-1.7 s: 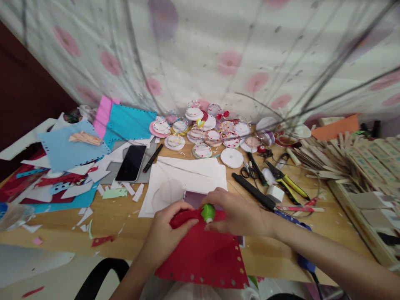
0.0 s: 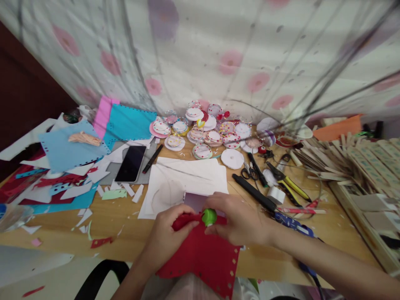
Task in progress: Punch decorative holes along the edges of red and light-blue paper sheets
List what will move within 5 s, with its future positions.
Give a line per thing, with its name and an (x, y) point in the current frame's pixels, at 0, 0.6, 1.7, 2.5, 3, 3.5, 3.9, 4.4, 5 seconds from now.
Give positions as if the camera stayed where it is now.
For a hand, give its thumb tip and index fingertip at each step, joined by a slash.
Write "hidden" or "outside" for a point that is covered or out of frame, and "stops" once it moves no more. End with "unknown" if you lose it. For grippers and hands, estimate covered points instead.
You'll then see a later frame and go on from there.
red paper sheet with punched edges: (202, 250) (205, 252) (207, 252) (201, 253) (185, 249) (187, 239) (167, 231) (181, 231) (213, 235)
small green craft punch: (209, 217) (208, 220) (211, 216) (211, 217) (229, 202) (228, 214) (226, 210) (229, 213) (233, 218)
left hand: (194, 221)/(197, 218) (211, 235)/(204, 211) (207, 233)/(204, 196) (195, 224)/(202, 216) (170, 224)/(171, 224) (171, 222)/(172, 220) (153, 216)/(150, 212) (164, 218)/(162, 215) (193, 234)/(198, 212)
right hand: (210, 231)/(209, 222) (216, 230)/(206, 223) (218, 226)/(210, 220) (214, 232)/(208, 218) (228, 212)/(222, 198) (223, 224)/(221, 209) (235, 212)/(222, 201) unknown

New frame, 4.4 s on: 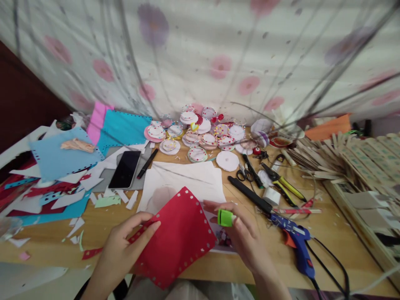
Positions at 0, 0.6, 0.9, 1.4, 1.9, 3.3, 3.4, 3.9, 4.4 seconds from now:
red paper sheet with punched edges: (174, 238) (207, 241) (208, 260) (207, 253) (205, 252) (210, 243) (210, 246) (212, 249) (214, 250)
small green craft punch: (222, 218) (226, 223) (208, 233) (176, 208) (181, 215) (190, 224) (191, 228) stops
left hand: (158, 225)/(155, 221) (186, 241)/(190, 218) (208, 242)/(207, 222) (170, 205)/(174, 201) (176, 212)/(180, 205) (195, 235)/(191, 211) (196, 239)/(194, 213) (200, 241)/(199, 219) (200, 237)/(198, 219)

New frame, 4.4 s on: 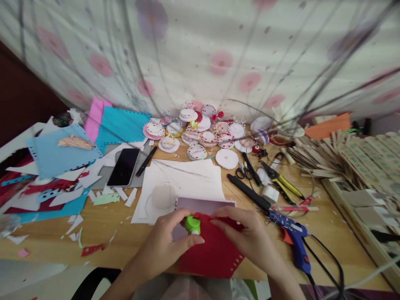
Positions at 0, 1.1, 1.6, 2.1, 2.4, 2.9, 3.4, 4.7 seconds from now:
red paper sheet with punched edges: (212, 247) (211, 253) (217, 257) (211, 254) (211, 252) (212, 241) (211, 248) (214, 269)
small green craft punch: (193, 225) (195, 220) (185, 217) (192, 227) (193, 226) (192, 224) (194, 224) (138, 183)
left hand: (198, 234)/(197, 217) (201, 230)/(200, 211) (193, 223)/(191, 212) (200, 239)/(199, 221) (200, 238)/(198, 218) (198, 230)/(198, 220) (196, 230)/(200, 224) (154, 185)/(144, 183)
right hand: (215, 219)/(211, 223) (209, 228)/(205, 220) (214, 219)/(216, 226) (212, 219)/(209, 225) (212, 220)/(206, 225) (200, 242)/(203, 221) (196, 241)/(194, 216) (227, 235)/(217, 233)

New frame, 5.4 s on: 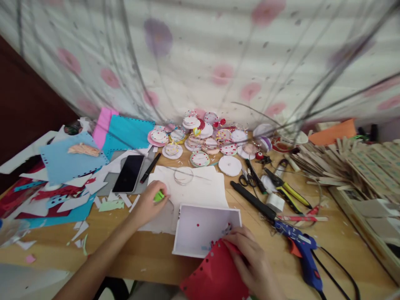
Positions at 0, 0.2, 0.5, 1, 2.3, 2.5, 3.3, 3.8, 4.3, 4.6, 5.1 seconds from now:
red paper sheet with punched edges: (216, 275) (209, 267) (204, 237) (203, 248) (206, 246) (199, 253) (204, 274) (197, 269) (194, 282) (189, 266) (190, 254)
small green craft punch: (159, 197) (164, 219) (164, 198) (161, 214) (164, 176) stops
shallow pale pink box: (207, 231) (202, 231) (201, 205) (190, 182) stops
left hand: (167, 196)/(168, 197) (174, 224)/(171, 217) (174, 198)/(171, 198) (179, 220)/(171, 214) (163, 199)/(168, 190) (178, 225)/(179, 216) (169, 223)/(175, 230) (186, 247)/(197, 239) (183, 243)/(184, 253) (176, 230)/(175, 241) unknown
right hand: (233, 246)/(223, 243) (230, 239)/(220, 235) (223, 209)/(219, 210) (229, 219)/(224, 219) (233, 220)/(230, 225) (226, 219)/(223, 226) (240, 237)/(233, 234) (219, 251)/(208, 237) (207, 254)/(208, 262) (222, 244)/(229, 261) (250, 213)/(245, 213)

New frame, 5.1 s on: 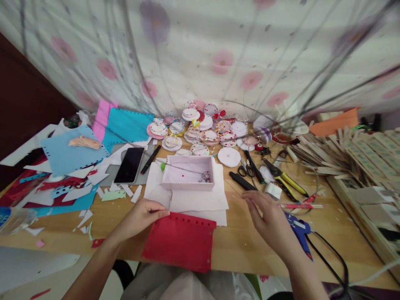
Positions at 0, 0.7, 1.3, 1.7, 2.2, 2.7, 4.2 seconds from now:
red paper sheet with punched edges: (189, 238) (190, 227) (192, 235) (183, 233) (193, 215) (193, 223) (194, 226)
large black utility knife: (245, 184) (260, 173) (252, 215) (253, 221) (231, 208) (227, 203) (228, 187)
right hand: (246, 201)/(242, 201) (266, 184)/(265, 177) (249, 219)/(244, 213) (249, 222)/(247, 213) (231, 213)/(230, 205) (223, 215)/(226, 208) (243, 181)/(221, 174)

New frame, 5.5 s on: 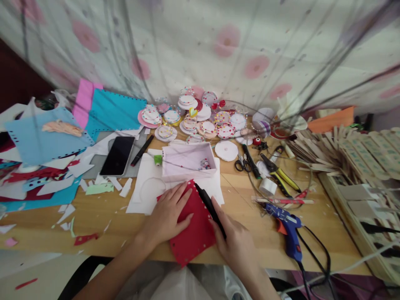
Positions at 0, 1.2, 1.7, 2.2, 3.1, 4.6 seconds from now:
red paper sheet with punched edges: (188, 222) (188, 222) (188, 222) (188, 222) (182, 236) (182, 250)
large black utility knife: (211, 209) (215, 227) (227, 249) (270, 269) (234, 202) (234, 202)
left hand: (189, 213)/(194, 190) (194, 216)/(195, 192) (194, 218)/(195, 192) (193, 217)/(195, 191) (183, 201)/(186, 198) (188, 204)/(190, 208)
right hand: (215, 221)/(213, 198) (226, 246)/(218, 219) (243, 269)/(231, 237) (283, 278)/(271, 242) (195, 216)/(194, 220) (202, 227)/(201, 218)

